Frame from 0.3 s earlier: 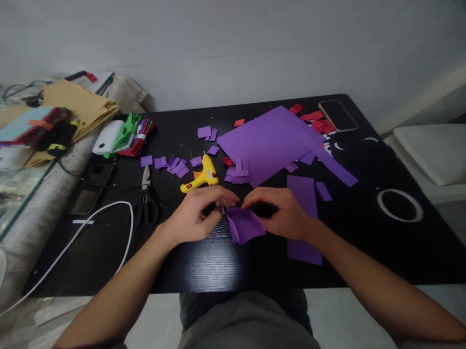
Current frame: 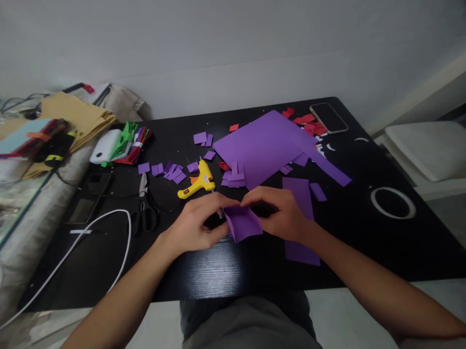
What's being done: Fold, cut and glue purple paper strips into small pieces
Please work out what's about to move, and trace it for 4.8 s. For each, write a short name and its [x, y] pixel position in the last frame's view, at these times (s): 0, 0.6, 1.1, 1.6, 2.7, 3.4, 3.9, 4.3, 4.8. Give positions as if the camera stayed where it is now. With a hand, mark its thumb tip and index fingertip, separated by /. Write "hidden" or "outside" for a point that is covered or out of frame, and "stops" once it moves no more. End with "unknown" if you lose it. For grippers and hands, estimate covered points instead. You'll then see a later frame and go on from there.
folded purple paper strip: [242, 221] [239, 237] [241, 243] [243, 247] [240, 224] [235, 209] [236, 203] [237, 204] [236, 211]
left hand: [227, 221]/[239, 208] [233, 217]/[232, 220] [235, 228]/[234, 230] [237, 231]/[234, 234] [220, 219]/[233, 212] [232, 210]/[226, 206] [234, 207]/[225, 202] [233, 207]/[223, 205] [234, 210]/[233, 201]
right hand: [243, 214]/[242, 209] [242, 221]/[236, 220] [240, 231]/[236, 226] [237, 231]/[234, 226] [241, 217]/[242, 209] [236, 212]/[243, 207] [238, 209]/[242, 196] stops

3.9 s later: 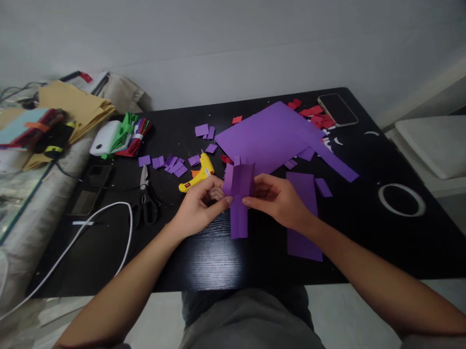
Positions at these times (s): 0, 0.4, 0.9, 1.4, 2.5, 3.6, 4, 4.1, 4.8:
left hand: [236, 201]/[227, 196] [235, 201]/[225, 199] [236, 204]/[235, 195] [221, 199]/[239, 200] [242, 200]/[232, 200] [241, 196]/[233, 196] [239, 196]/[230, 200] [239, 197]/[230, 200] [242, 198]/[231, 200]
right hand: [241, 203]/[245, 191] [239, 202]/[245, 194] [239, 204]/[244, 192] [244, 188]/[242, 199] [236, 203]/[246, 207] [234, 217]/[233, 207] [234, 217]/[234, 208] [233, 215]/[234, 207] [237, 205]/[239, 206]

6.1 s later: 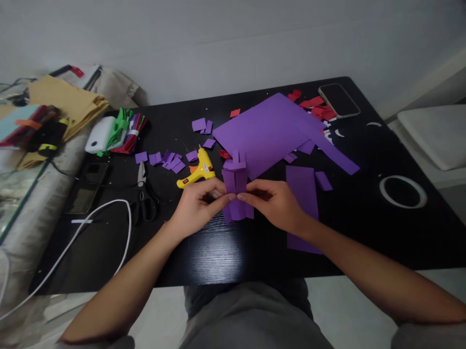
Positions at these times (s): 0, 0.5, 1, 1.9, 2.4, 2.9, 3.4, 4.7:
folded purple paper strip: [237, 192] [239, 201] [241, 213] [236, 195] [236, 189] stops
left hand: [236, 199]/[229, 199] [232, 199]/[234, 197] [230, 200]/[239, 198] [224, 194]/[234, 195] [236, 189]/[223, 200] [235, 191]/[220, 201] [238, 190]/[224, 201] [235, 193]/[230, 184]
right hand: [237, 196]/[238, 197] [240, 196]/[240, 194] [245, 195]/[243, 194] [245, 185]/[239, 189] [240, 190]/[237, 188] [240, 196]/[242, 186] [240, 196]/[242, 184] [236, 198]/[240, 189]

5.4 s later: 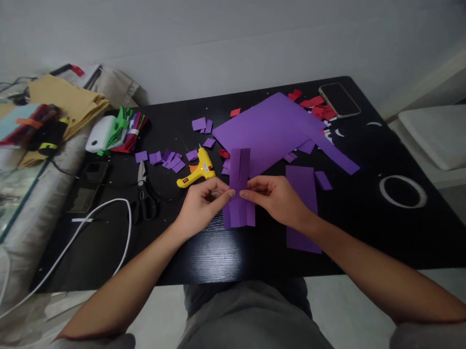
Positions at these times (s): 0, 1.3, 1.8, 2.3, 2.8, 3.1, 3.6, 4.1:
folded purple paper strip: [238, 191] [237, 191] [231, 193] [221, 185] [231, 190] [235, 189] stops
left hand: [238, 193]/[230, 198] [237, 193]/[228, 196] [241, 196]/[235, 196] [227, 182]/[218, 191] [238, 190]/[229, 195] [238, 191]/[225, 200] [240, 195]/[227, 202] [237, 189]/[230, 197]
right hand: [236, 196]/[240, 193] [234, 197]/[239, 194] [234, 198]/[236, 199] [241, 188]/[244, 191] [237, 195]/[239, 194] [237, 193]/[240, 193] [235, 196]/[240, 199] [237, 192]/[240, 195]

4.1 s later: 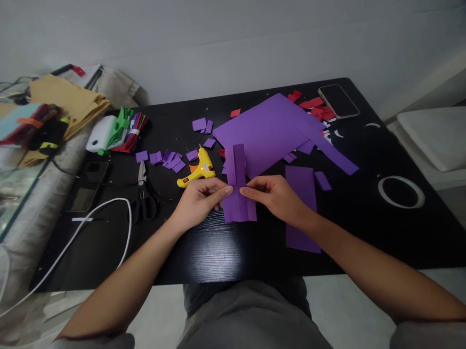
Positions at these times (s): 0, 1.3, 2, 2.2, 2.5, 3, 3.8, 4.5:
folded purple paper strip: [237, 187] [236, 192] [236, 197] [236, 196] [237, 194] [239, 196] [234, 187] [234, 188]
left hand: [237, 189]/[230, 197] [231, 190]/[226, 196] [230, 193]/[227, 199] [232, 193]/[228, 199] [233, 193]/[229, 198] [233, 196]/[239, 192] [235, 192]/[233, 187] [234, 192]/[233, 192]
right hand: [237, 191]/[240, 195] [246, 186]/[249, 159] [243, 193]/[238, 184] [240, 193]/[243, 187] [242, 191]/[244, 186] [243, 190]/[237, 178] [238, 193]/[238, 194] [239, 193]/[239, 196]

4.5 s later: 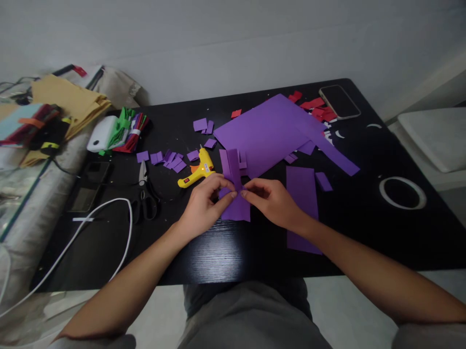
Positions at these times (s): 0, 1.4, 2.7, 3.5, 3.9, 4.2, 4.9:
right hand: [240, 193]/[240, 196] [237, 192]/[240, 195] [239, 193]/[238, 190] [241, 189]/[238, 181] [242, 189]/[237, 182] [242, 189]/[235, 182] [240, 190]/[241, 184]

